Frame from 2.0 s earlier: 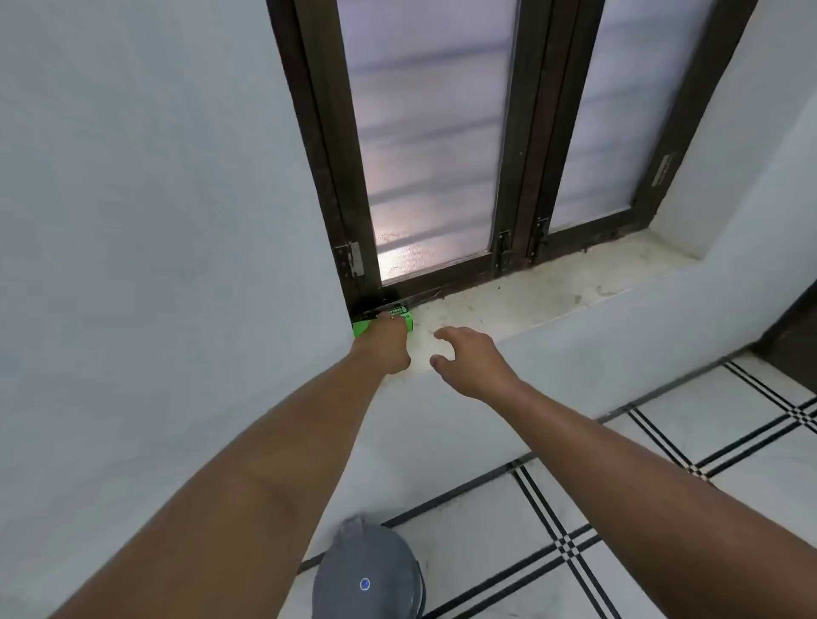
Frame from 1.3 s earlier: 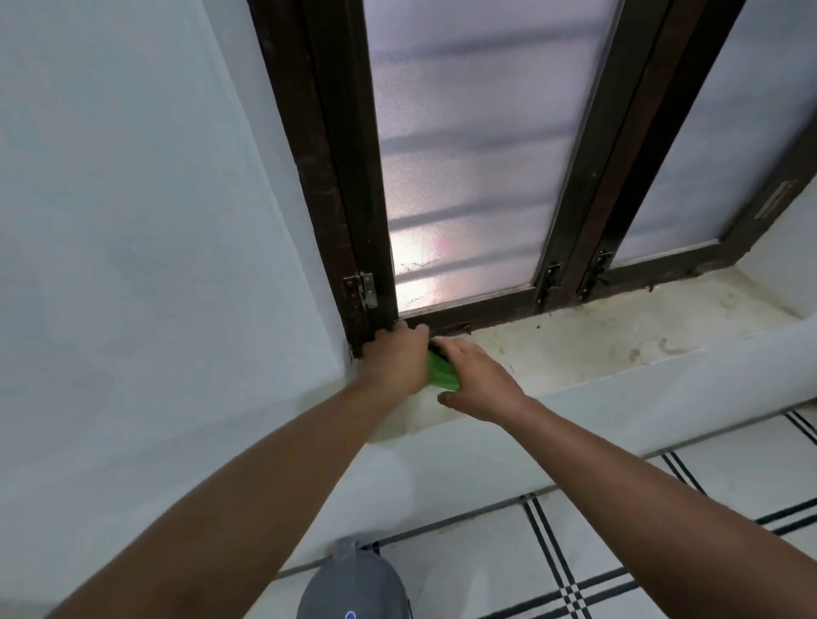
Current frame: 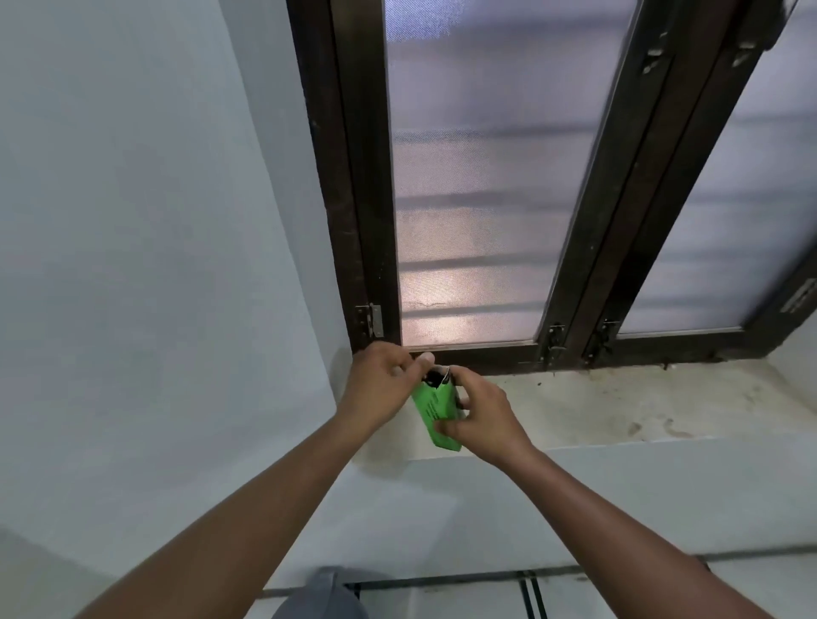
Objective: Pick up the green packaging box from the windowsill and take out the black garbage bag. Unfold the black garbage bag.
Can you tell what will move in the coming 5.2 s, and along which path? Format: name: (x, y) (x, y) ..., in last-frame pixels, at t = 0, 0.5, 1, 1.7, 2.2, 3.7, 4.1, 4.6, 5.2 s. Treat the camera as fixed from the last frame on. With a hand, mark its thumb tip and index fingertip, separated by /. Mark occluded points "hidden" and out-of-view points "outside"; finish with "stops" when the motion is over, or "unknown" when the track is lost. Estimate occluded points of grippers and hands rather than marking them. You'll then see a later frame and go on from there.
green packaging box: (438, 408) (335, 456) (420, 422) (488, 341) (468, 353) (400, 430) stops
roll of black garbage bags: (434, 378) (432, 387) (462, 392) (498, 399) (486, 394) (404, 419) (406, 423) (414, 435) (432, 432)
black garbage bag: hidden hidden hidden hidden hidden (461, 419) (470, 428) (474, 447) (485, 447)
left hand: (430, 357)/(409, 385) (419, 384)/(426, 363) (445, 418)/(477, 371) (446, 383)/(465, 350) (437, 374)/(443, 363) (415, 416)/(422, 411) (414, 416)/(426, 411) (441, 437)/(439, 420) (435, 418)/(450, 416)
right hand: (436, 426)/(435, 373) (420, 422)/(437, 399) (475, 410)/(480, 414) (504, 390)/(494, 393) (502, 395)/(505, 389) (480, 414)/(460, 405) (456, 414)/(473, 416) (507, 431)/(468, 429) (499, 426)/(466, 419)

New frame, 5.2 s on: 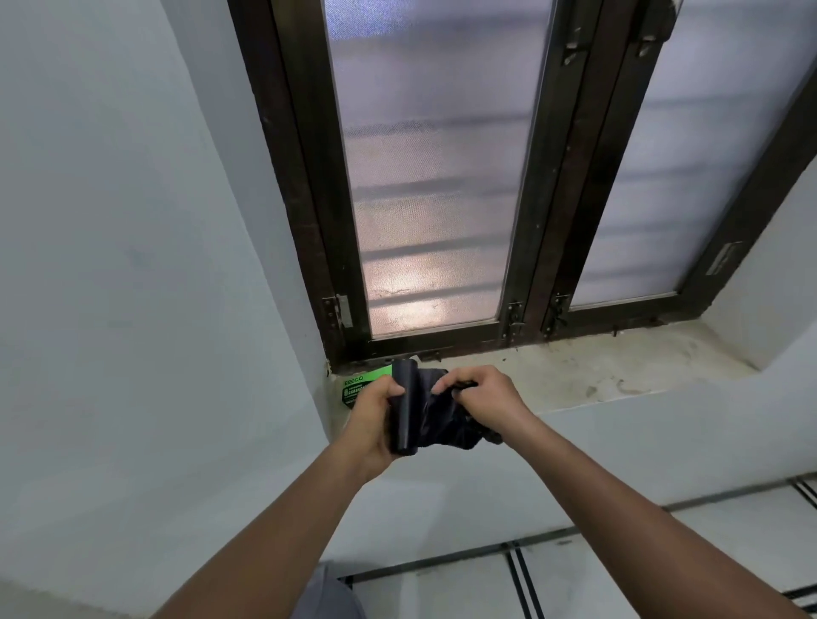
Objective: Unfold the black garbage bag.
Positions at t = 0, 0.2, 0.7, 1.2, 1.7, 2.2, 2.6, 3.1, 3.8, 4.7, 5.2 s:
roll of black garbage bags: (405, 407) (412, 405) (413, 403) (409, 405) (403, 412) (417, 412) (404, 402) (402, 403) (397, 389) (387, 394) (390, 397)
black garbage bag: (454, 415) (459, 416) (462, 410) (460, 409) (459, 415) (462, 413) (461, 409) (463, 407) (468, 413) (460, 397) (454, 372)
left hand: (405, 393)/(421, 391) (420, 399)/(431, 394) (425, 393)/(434, 392) (412, 398)/(423, 388) (411, 393)/(422, 389) (422, 398)/(432, 391) (421, 381)/(433, 388) (426, 394)/(425, 386) (415, 375)/(411, 367) (401, 375)/(396, 376) (394, 392)/(409, 387)
right hand: (466, 395)/(435, 391) (474, 395)/(443, 396) (448, 391)/(440, 372) (437, 390)/(462, 390) (449, 393)/(434, 394) (442, 395)/(451, 387) (438, 381)/(442, 380) (440, 389)/(450, 390) (446, 400)/(447, 399) (467, 401)/(461, 370) (472, 385)/(468, 374)

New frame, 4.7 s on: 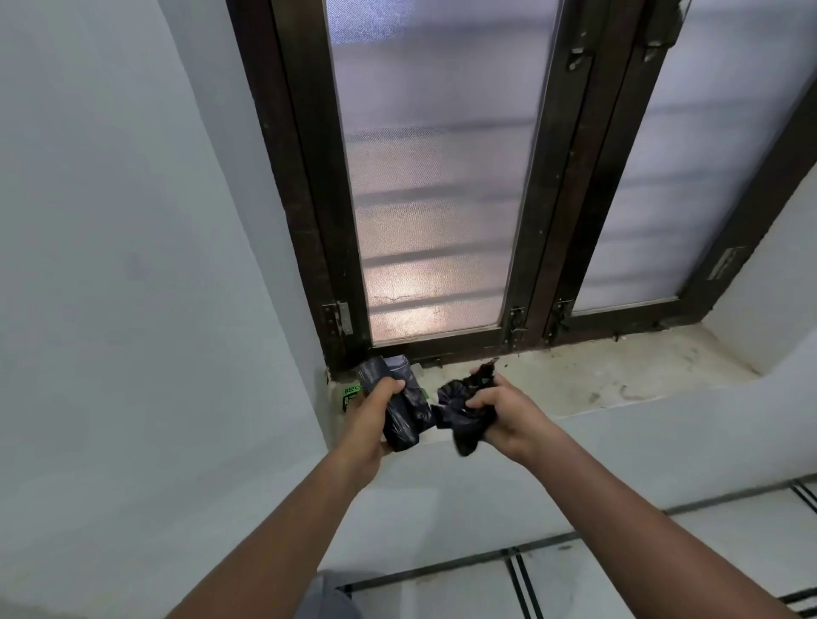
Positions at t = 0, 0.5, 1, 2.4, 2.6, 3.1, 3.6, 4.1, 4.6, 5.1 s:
green packaging box: (354, 394) (354, 394) (354, 394) (354, 394) (354, 394) (354, 394) (406, 389) (380, 350) (441, 341) (439, 361)
roll of black garbage bags: (389, 403) (392, 406) (402, 385) (464, 356) (461, 355) (460, 345) (477, 362) (462, 382) (459, 408) (476, 342)
black garbage bag: (465, 407) (458, 381) (464, 367) (482, 368) stops
left hand: (403, 385)/(398, 384) (397, 402)/(411, 396) (405, 390)/(412, 386) (468, 373)/(459, 346) (464, 370)/(457, 342) (452, 360)/(438, 318) (416, 372)/(411, 373) (395, 355)/(376, 330) (447, 346)/(439, 320) (457, 371)/(445, 340)
right hand: (470, 410)/(464, 378) (474, 393)/(470, 381) (480, 379)/(490, 357) (474, 341)/(467, 356) (470, 326)/(472, 368) (457, 333)/(446, 329) (478, 356)/(465, 351) (453, 375)/(451, 373) (468, 403)/(454, 389) (478, 335)/(472, 328)

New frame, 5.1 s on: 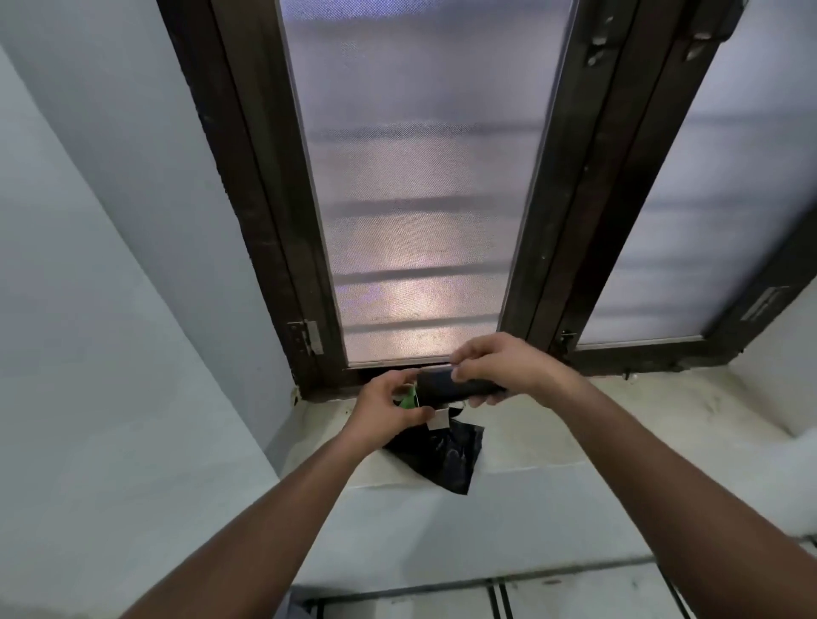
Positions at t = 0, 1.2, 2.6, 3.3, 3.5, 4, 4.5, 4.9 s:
green packaging box: (414, 398) (411, 399) (344, 402) (332, 407) (331, 407) (348, 418) (328, 428) (328, 428)
black garbage bag: (440, 449) (440, 449) (440, 449) (411, 449) (386, 437) (373, 458) (348, 453) (356, 492)
left hand: (433, 411)/(425, 372) (424, 404)/(420, 384) (324, 408)/(322, 400) (335, 435)/(323, 416) (327, 441)/(323, 409) (315, 420)/(342, 393) (370, 406)/(365, 386) (403, 421)/(400, 429)
right hand: (456, 377)/(452, 367) (420, 384)/(423, 381) (359, 395)/(377, 391) (421, 413)/(406, 403) (411, 397)/(397, 388) (413, 415)/(399, 409) (422, 401)/(403, 396) (458, 396)/(427, 418)

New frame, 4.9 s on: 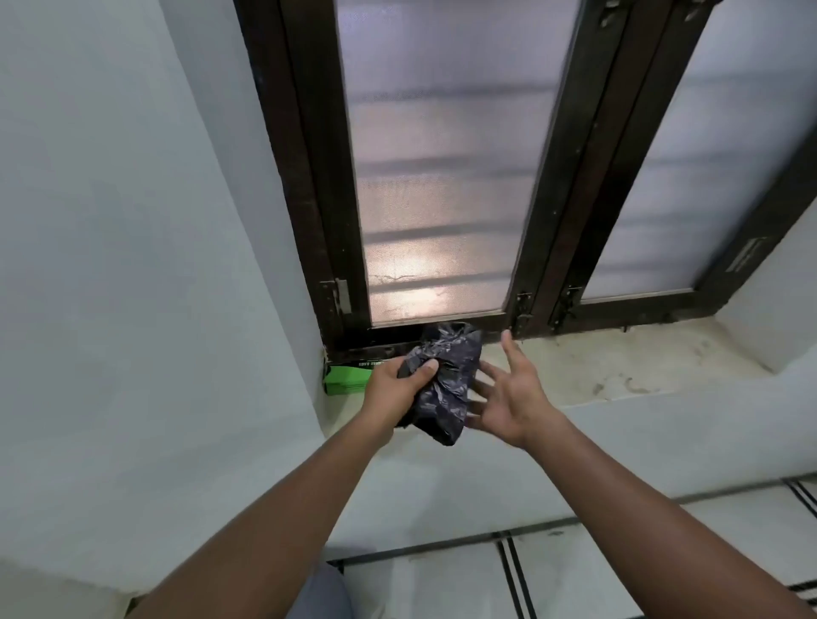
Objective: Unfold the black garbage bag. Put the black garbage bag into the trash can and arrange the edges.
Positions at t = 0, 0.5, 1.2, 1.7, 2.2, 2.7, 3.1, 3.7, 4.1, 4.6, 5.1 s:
black garbage bag: (442, 382) outside hidden hidden hidden hidden hidden hidden hidden hidden hidden
left hand: (438, 363)/(435, 372) (489, 419)/(462, 416) (352, 553)/(349, 559) outside outside outside outside outside outside outside outside
right hand: (488, 338)/(457, 363) (525, 434)/(516, 429) (392, 550)/(414, 558) outside outside outside outside outside outside outside outside

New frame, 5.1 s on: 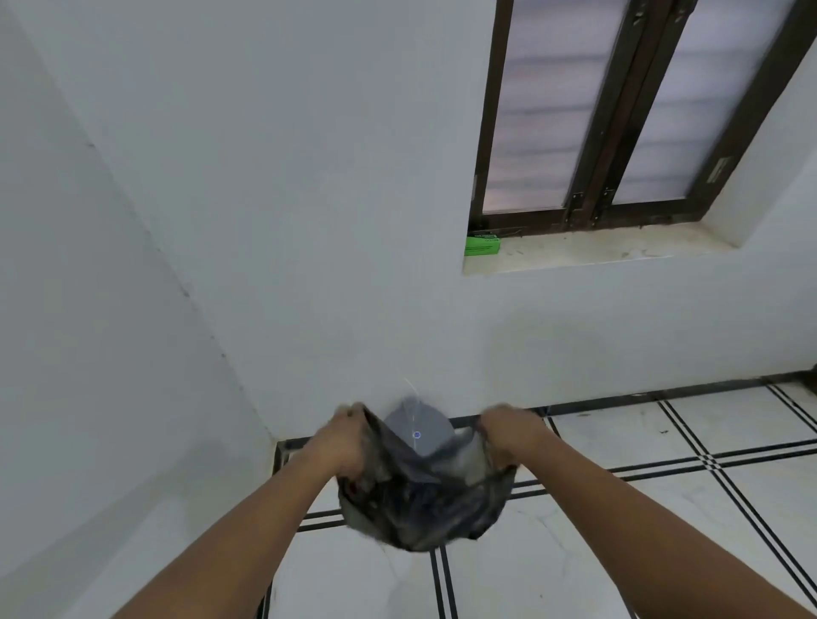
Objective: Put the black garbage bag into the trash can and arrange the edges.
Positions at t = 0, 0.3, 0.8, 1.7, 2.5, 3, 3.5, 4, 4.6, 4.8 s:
black garbage bag: (424, 491) (419, 368) (408, 377) (376, 411) (362, 387) (382, 363) (390, 376) (404, 384) (408, 433) (411, 437)
left hand: (357, 465)/(357, 415) (357, 421)/(353, 352) (350, 391)/(325, 333) (318, 428)/(299, 358) (304, 415)/(304, 344) (333, 393)/(332, 329) (337, 395)/(347, 343) (361, 411)/(362, 368) (389, 453)/(388, 420) (381, 443)/(394, 415)
right hand: (498, 446)/(487, 432) (485, 414)/(469, 381) (487, 388)/(480, 333) (440, 402)/(436, 377) (421, 386)/(419, 383) (434, 362)/(430, 357) (432, 372)/(427, 364) (436, 382)/(436, 372) (436, 440)/(436, 442) (437, 446)/(433, 439)

